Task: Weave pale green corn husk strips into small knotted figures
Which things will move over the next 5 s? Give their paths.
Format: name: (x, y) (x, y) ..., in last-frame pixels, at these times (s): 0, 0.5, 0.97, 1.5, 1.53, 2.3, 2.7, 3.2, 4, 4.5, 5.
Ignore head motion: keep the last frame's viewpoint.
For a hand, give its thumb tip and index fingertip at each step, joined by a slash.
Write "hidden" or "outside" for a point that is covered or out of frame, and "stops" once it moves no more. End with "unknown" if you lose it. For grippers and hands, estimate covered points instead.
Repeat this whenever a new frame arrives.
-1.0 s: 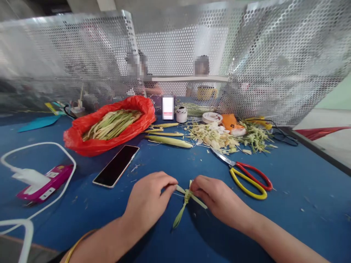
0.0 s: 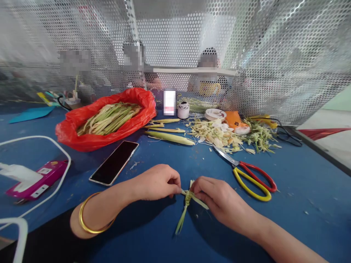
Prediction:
left hand: (180, 190)/(177, 195) (196, 184)/(189, 191) (192, 194)/(194, 194) (195, 190)/(190, 190) (195, 190)/(190, 190) (193, 184)/(188, 184) (190, 180)/(190, 184) (191, 185)/(188, 184) (186, 184)/(188, 185) (187, 187)/(187, 187) (189, 190)/(189, 190)
right hand: (199, 191)/(198, 201) (196, 190)/(195, 201) (191, 185)/(191, 193) (199, 187)/(196, 190) (198, 189)/(195, 191) (193, 196)/(192, 200) (191, 194)/(193, 201) (191, 195)/(193, 201) (198, 188)/(188, 182) (196, 186)/(186, 183) (197, 186)/(193, 189)

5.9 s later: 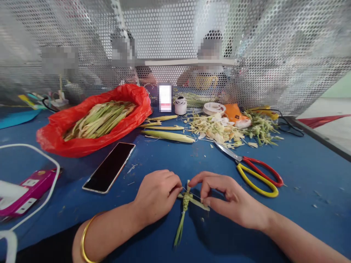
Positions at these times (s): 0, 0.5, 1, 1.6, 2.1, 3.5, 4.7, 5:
woven corn husk figure: (186, 202) (186, 204) (186, 206) (185, 206) (186, 209) (188, 207) (186, 202) (181, 199)
left hand: (180, 185)/(178, 192) (187, 193)/(185, 196) (186, 190)/(187, 195) (187, 189)/(185, 194) (190, 191)/(184, 187) (195, 189)/(186, 189) (182, 187)/(185, 189) (180, 185)/(184, 185)
right hand: (205, 200)/(206, 207) (197, 195)/(198, 203) (201, 197)/(201, 205) (196, 195)/(198, 202) (192, 187)/(196, 193) (194, 186)/(195, 196) (195, 189)/(186, 185) (193, 189)/(185, 185)

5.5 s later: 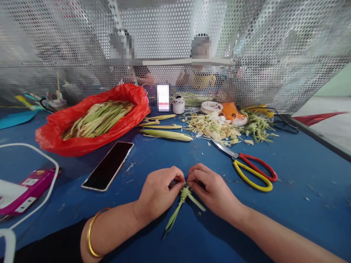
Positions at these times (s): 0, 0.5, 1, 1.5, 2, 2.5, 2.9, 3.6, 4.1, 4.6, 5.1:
woven corn husk figure: (184, 196) (182, 195) (178, 192) (177, 193) (177, 193) (182, 177) (192, 171) (191, 167) (181, 163) (176, 160) (174, 157)
red and yellow handled scissors: (245, 164) (245, 164) (245, 164) (245, 164) (245, 164) (245, 164) (245, 164) (245, 164) (245, 164) (239, 162) (234, 170)
left hand: (180, 182)/(183, 183) (177, 178)/(181, 179) (178, 174)/(182, 174) (183, 170)/(177, 174) (183, 174)/(181, 178) (195, 155)/(195, 160) (204, 170)/(200, 169) (197, 165)/(197, 167) (188, 157)/(187, 163) (184, 153)/(182, 159) (180, 148)/(181, 154)
right hand: (192, 181)/(189, 189) (197, 185)/(195, 192) (191, 187)/(192, 195) (186, 185)/(191, 193) (186, 185)/(190, 192) (188, 168)/(191, 169) (198, 159)/(199, 162) (202, 160)/(202, 161) (222, 153)/(221, 152) (248, 166)/(237, 154) (223, 176)/(215, 159)

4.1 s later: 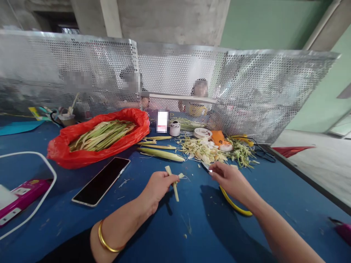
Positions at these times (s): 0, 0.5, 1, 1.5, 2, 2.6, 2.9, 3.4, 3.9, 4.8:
woven corn husk figure: (173, 182) (169, 178) (168, 176) (167, 173) (167, 175) (173, 178) (174, 178) (173, 179) (174, 177) (175, 166)
red and yellow handled scissors: (226, 191) (227, 186) (218, 191) (214, 200) (211, 202) (210, 199) (208, 198) (208, 199) (214, 184) (217, 188)
left hand: (181, 177)/(179, 182) (177, 172)/(175, 178) (174, 167)/(175, 174) (174, 167)/(172, 172) (173, 167)/(169, 173) (179, 170)/(177, 175) (181, 172)/(179, 177) (180, 172)/(177, 178) (179, 171)/(181, 170) (178, 166)/(177, 163)
right hand: (210, 175)/(210, 174) (235, 190)/(226, 179) (209, 196)/(204, 180) (204, 210)/(201, 199) (200, 209)/(199, 203) (199, 203)/(198, 200) (197, 202)/(198, 202) (195, 202)/(196, 204) (203, 187)/(203, 175) (208, 190)/(208, 170)

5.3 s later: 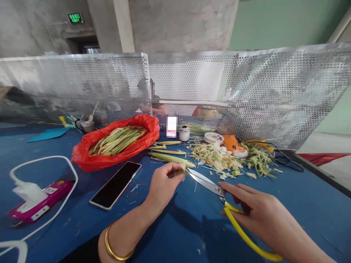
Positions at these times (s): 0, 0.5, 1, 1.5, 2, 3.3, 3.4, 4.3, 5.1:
woven corn husk figure: (180, 172) (181, 172) (182, 173) (184, 170) (181, 170) (184, 180) stops
red and yellow handled scissors: (230, 205) (230, 206) (230, 208) (234, 199) (230, 200) (222, 203) stops
left hand: (186, 174)/(186, 172) (186, 174)/(186, 172) (186, 175)/(186, 173) (186, 170)/(184, 168) (179, 165)/(182, 165) (181, 170)/(185, 173) stops
right hand: (230, 205)/(217, 185) (231, 204)/(216, 186) (234, 206)/(218, 189) (222, 201)/(221, 180) (223, 201)/(219, 179) (219, 202)/(214, 182) (218, 203)/(213, 181) (220, 203)/(213, 185) (217, 204)/(214, 183)

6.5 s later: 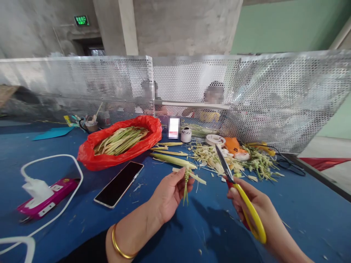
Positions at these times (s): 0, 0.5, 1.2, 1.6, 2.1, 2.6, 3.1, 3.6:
woven corn husk figure: (187, 176) (197, 187) (198, 183) (214, 209) (213, 205) (189, 173) (186, 170) (185, 169)
red and yellow handled scissors: (237, 191) (236, 192) (236, 198) (232, 203) (234, 202) (239, 205) (229, 215) (228, 215)
left hand: (184, 169)/(189, 170) (202, 184)/(197, 176) (202, 187)/(195, 172) (214, 210)/(225, 201) (218, 208)/(216, 214) (191, 173)/(189, 174) (190, 171)/(189, 172) (190, 171)/(189, 172)
right hand: (225, 187)/(223, 180) (220, 194)/(222, 179) (221, 193)/(217, 184) (218, 197)/(213, 188) (217, 200)/(214, 183) (227, 213)/(224, 184) (219, 218)/(214, 191) (220, 218)/(215, 192)

